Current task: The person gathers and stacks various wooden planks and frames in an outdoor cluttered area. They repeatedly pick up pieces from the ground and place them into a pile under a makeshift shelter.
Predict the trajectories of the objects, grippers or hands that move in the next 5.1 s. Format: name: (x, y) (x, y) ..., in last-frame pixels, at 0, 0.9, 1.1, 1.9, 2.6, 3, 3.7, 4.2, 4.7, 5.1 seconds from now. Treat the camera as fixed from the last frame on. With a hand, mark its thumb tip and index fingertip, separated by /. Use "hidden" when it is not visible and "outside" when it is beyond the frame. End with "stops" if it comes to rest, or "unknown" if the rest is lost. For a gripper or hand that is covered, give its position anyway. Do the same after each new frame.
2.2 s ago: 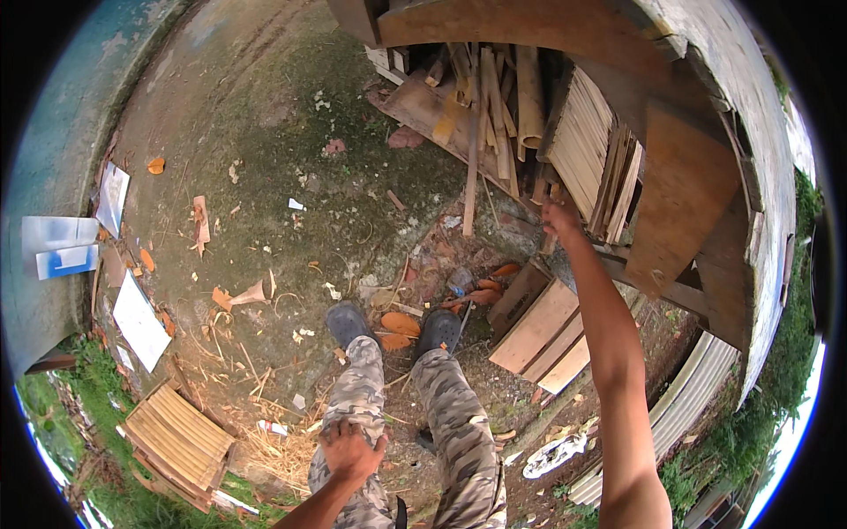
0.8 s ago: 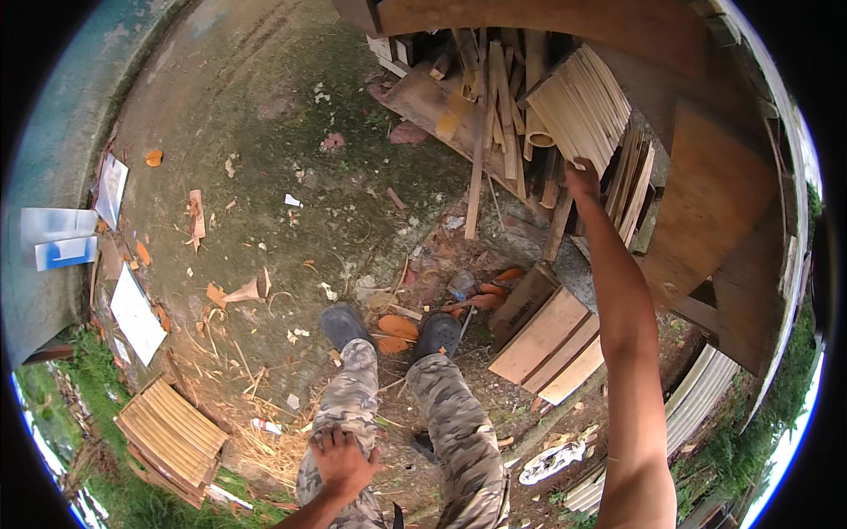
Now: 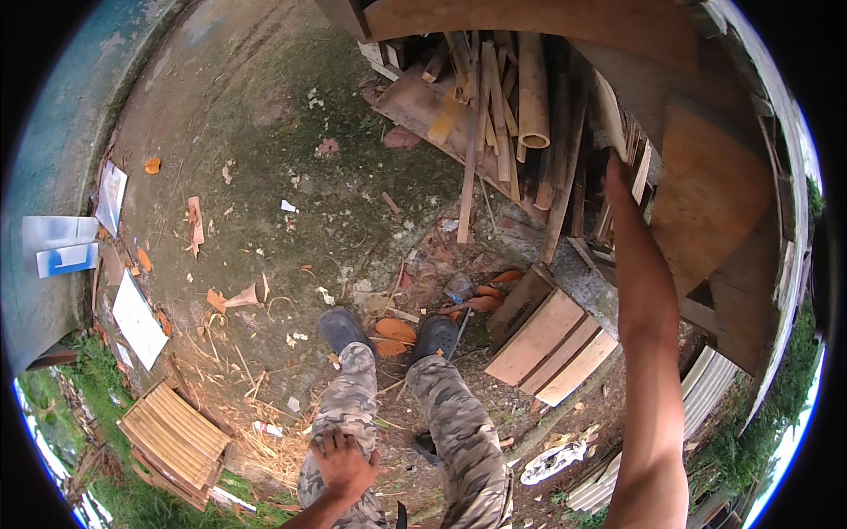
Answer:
slatted bamboo panel: (609, 116) (594, 146) stops
wooden crate frame with slatted sides: (175, 440) (175, 440) (175, 440) (175, 440) (175, 440) (175, 440) (175, 440) (178, 442) (176, 456) (177, 499)
left hand: (376, 453)/(346, 437) (336, 429)/(327, 419) (296, 452)/(302, 450) outside outside outside (189, 489)/(190, 488) (186, 475)/(182, 474) (179, 490)/(173, 487) outside/(173, 524)
right hand: (609, 146)/(615, 156) (408, 456)/(423, 440) (442, 458)/(452, 442) (474, 445)/(479, 436) (255, 522)/(258, 511) (238, 490)/(245, 479) (185, 459)/(180, 447) (177, 449)/(172, 440) (177, 461)/(176, 448) (180, 512)/(179, 503)

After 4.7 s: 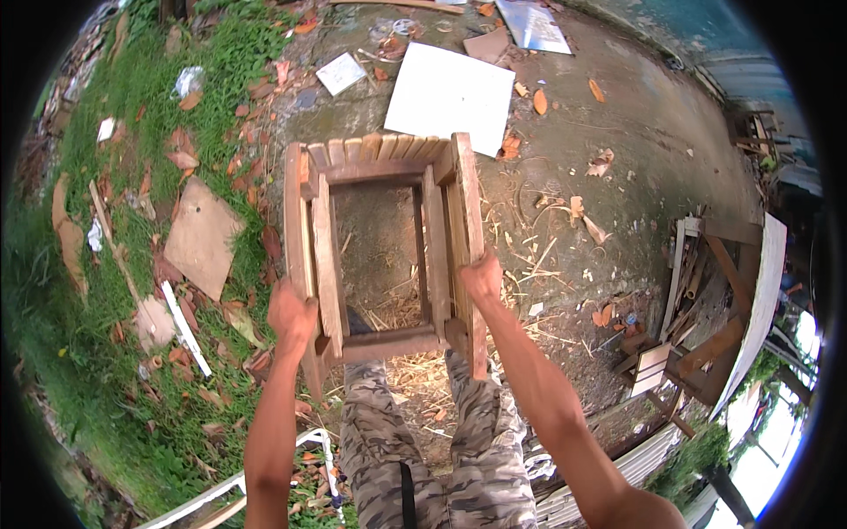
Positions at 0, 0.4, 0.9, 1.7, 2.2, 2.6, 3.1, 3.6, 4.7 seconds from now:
wooden crate frame with slatted sides: (386, 251) (367, 319) (336, 323) (624, 311) (708, 265) (723, 167) (743, 128) (750, 139) (735, 172)
left hand: (309, 301)/(291, 287) (272, 398)/(242, 369) (230, 437)/(189, 394) (617, 379)/(634, 329) (741, 275)/(750, 239) (740, 126)/(737, 110) (749, 88)/(747, 80) (756, 106)/(756, 101) (746, 156)/(746, 155)
right hand: (469, 270)/(480, 256) (464, 359)/(488, 338) (470, 409)/(498, 380) (653, 401)/(658, 387) (710, 354)/(711, 351) (746, 241)/(747, 250) (764, 181)/(766, 193) (764, 175)/(764, 189) (739, 179)/(738, 191)

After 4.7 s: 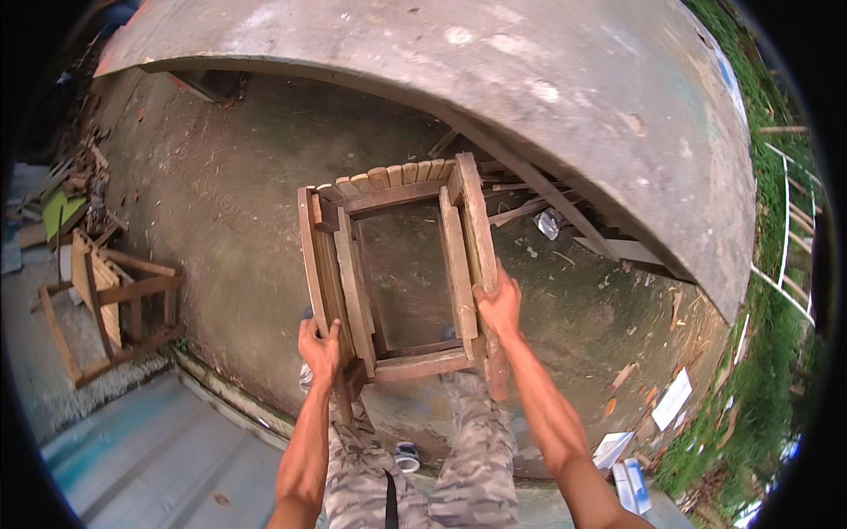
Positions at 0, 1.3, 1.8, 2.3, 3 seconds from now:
wooden crate frame with slatted sides: (401, 278) (356, 152) (372, 147) (389, 104) (403, 91)
left hand: (336, 320)/(324, 320) (234, 161)/(236, 153) (283, 210)/(304, 202) (306, 139)/(325, 144) (393, 101)/(369, 105)
right hand: (479, 288)/(498, 259) (445, 193)/(447, 184) (392, 239)/(409, 233) (412, 171)/(425, 168) (435, 119)/(443, 122)

